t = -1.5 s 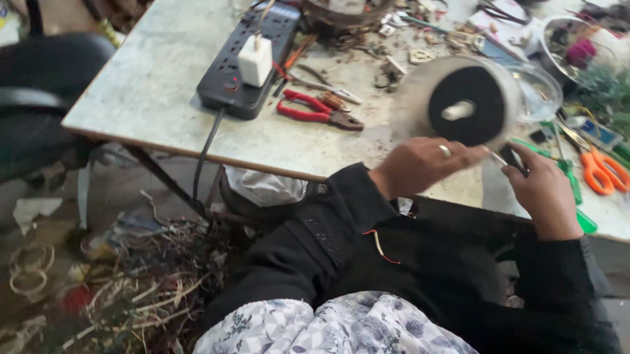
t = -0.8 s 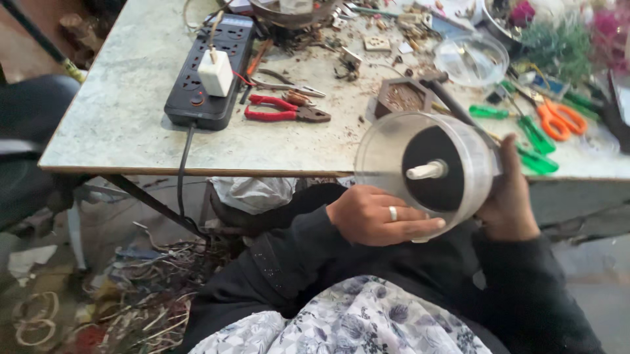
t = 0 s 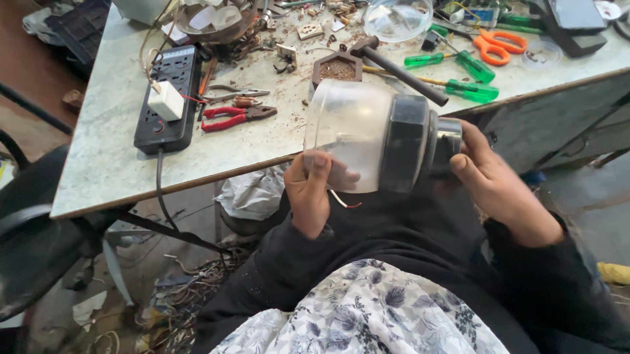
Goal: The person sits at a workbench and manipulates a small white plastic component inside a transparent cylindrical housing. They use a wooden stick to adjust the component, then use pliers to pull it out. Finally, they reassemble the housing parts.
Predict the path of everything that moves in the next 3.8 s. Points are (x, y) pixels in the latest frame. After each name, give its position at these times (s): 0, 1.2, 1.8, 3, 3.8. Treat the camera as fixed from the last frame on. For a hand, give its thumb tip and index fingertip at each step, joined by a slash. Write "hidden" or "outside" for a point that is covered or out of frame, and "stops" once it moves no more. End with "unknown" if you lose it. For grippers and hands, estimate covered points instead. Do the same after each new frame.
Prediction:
clear mixer jar with black base: (379, 140) (349, 157) (341, 157) (276, 155) (325, 169)
left hand: (320, 157)/(334, 162) (294, 164)/(303, 170) (289, 161)/(298, 169) (220, 167)/(236, 174) (272, 168)/(284, 178)
right hand: (453, 155)/(449, 115) (406, 183)/(400, 142) (388, 199)/(400, 150) (365, 136)/(328, 150) (378, 210)/(386, 164)

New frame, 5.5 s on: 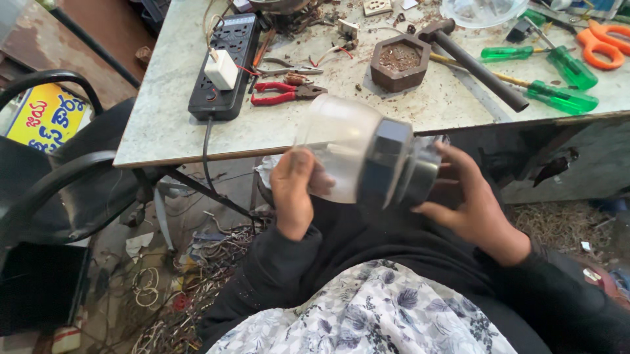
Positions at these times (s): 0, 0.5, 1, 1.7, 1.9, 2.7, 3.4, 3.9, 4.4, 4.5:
clear mixer jar with black base: (362, 155) (388, 162) (381, 230) (397, 237) (396, 238) (394, 244) (392, 237) (396, 239) stops
left hand: (304, 157)/(317, 166) (328, 175)/(341, 170) (371, 232)/(379, 214) (391, 252)/(397, 237) (390, 253)/(393, 234) (379, 257)/(387, 242) (377, 256)/(387, 242) (378, 254)/(383, 243) (379, 254)/(388, 240) (379, 254)/(389, 239)
right hand: (420, 205)/(435, 149) (450, 180)/(434, 156) (441, 219)/(438, 175) (452, 228)/(451, 193) (454, 236)/(450, 186) (465, 261)/(451, 213) (470, 267)/(455, 220) (468, 277)/(455, 193) (483, 248)/(467, 190) (471, 262)/(454, 201)

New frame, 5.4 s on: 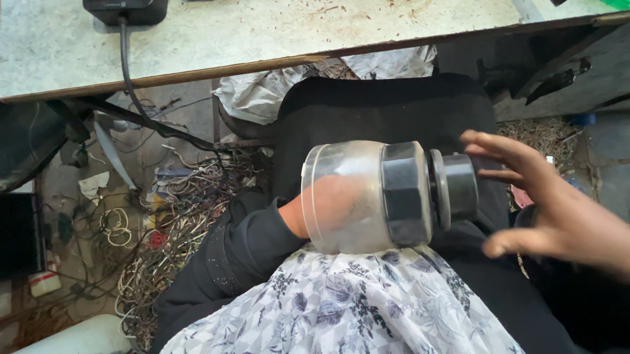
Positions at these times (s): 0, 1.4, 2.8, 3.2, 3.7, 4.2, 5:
clear mixer jar with black base: (382, 196) (388, 195) (373, 203) (386, 208) (392, 202) (399, 191) (397, 190)
left hand: (359, 210)/(370, 196) (367, 209)/(383, 194) (400, 243)/(424, 214) (412, 250)/(439, 205) (363, 214)/(372, 202) (375, 204)/(389, 191) (379, 203)/(387, 182)
right hand: (480, 239)/(472, 145) (464, 241)/(460, 185) (463, 248)/(469, 192) (469, 249)/(452, 212) (468, 243)/(463, 165) (477, 234)/(473, 168) (453, 242)/(444, 151)

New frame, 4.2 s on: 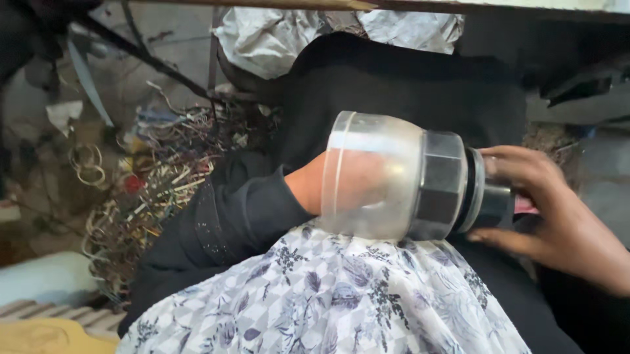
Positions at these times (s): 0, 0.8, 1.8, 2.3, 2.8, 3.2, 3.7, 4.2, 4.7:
clear mixer jar with black base: (409, 182) (412, 181) (397, 199) (413, 196) (389, 193) (386, 195) (391, 193) (399, 188) (392, 187)
left hand: (382, 192)/(398, 181) (389, 192)/(401, 171) (428, 259)/(443, 163) (430, 267)/(437, 169) (418, 252)/(420, 141) (420, 248)/(423, 135) (421, 247)/(423, 134) (422, 246)/(410, 149) (417, 242)/(424, 138)
right hand: (483, 237)/(492, 169) (462, 243)/(474, 147) (469, 265)/(463, 210) (473, 254)/(486, 192) (481, 249)/(491, 187) (486, 251)/(482, 191) (489, 261)/(493, 159) (467, 236)/(469, 152) (458, 240)/(482, 158)

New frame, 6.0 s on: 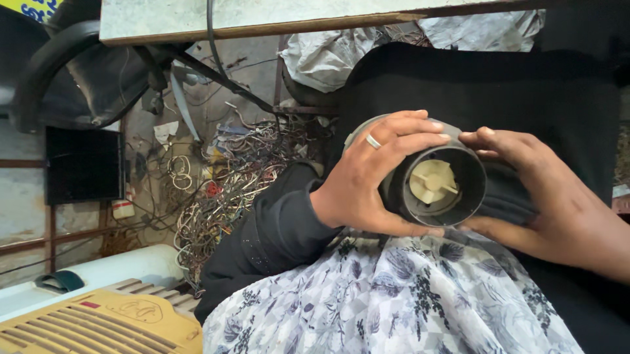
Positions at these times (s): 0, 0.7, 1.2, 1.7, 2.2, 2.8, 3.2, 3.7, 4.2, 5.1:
clear mixer jar with black base: (423, 177) (437, 171) (435, 163) (420, 163) (422, 131) (525, 131) (540, 138) (550, 140) (547, 135) (543, 144)
left hand: (437, 231)/(441, 142) (440, 217)/(436, 128) (439, 207)/(428, 120) (429, 198)/(408, 116) (357, 134)/(339, 89) (412, 167)/(397, 113) (437, 195)/(421, 107) (442, 226)/(438, 120) (449, 220)/(429, 111) (446, 220)/(435, 130)
right hand: (470, 227)/(480, 132) (453, 223)/(461, 122) (448, 213)/(448, 124) (445, 216)/(449, 120) (488, 154)/(465, 124) (591, 146)/(557, 136) (599, 155)/(562, 149) (609, 151)/(576, 146) (602, 147)/(575, 143) (606, 155)/(580, 150)

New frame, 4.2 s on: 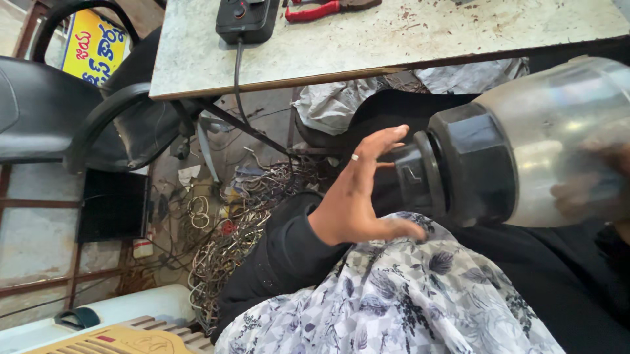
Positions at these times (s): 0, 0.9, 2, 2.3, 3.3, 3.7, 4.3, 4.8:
clear mixer jar with black base: (522, 152) (521, 161) (503, 158) (471, 169) (455, 101) (469, 143) (479, 156) (523, 177)
left hand: (420, 230)/(399, 136) (424, 231)/(403, 151) (437, 241)/(414, 141) (445, 232)/(423, 131) (436, 163)/(419, 158) (446, 184)/(454, 174) (473, 216)/(482, 193) (509, 244)/(527, 228)
right hand: (590, 163)/(569, 159) (596, 170)/(577, 166) (598, 148)/(565, 154) (491, 214)/(487, 196) (578, 148)/(537, 88) (574, 109)/(513, 108) (560, 144)/(536, 106) (544, 245)/(584, 122)

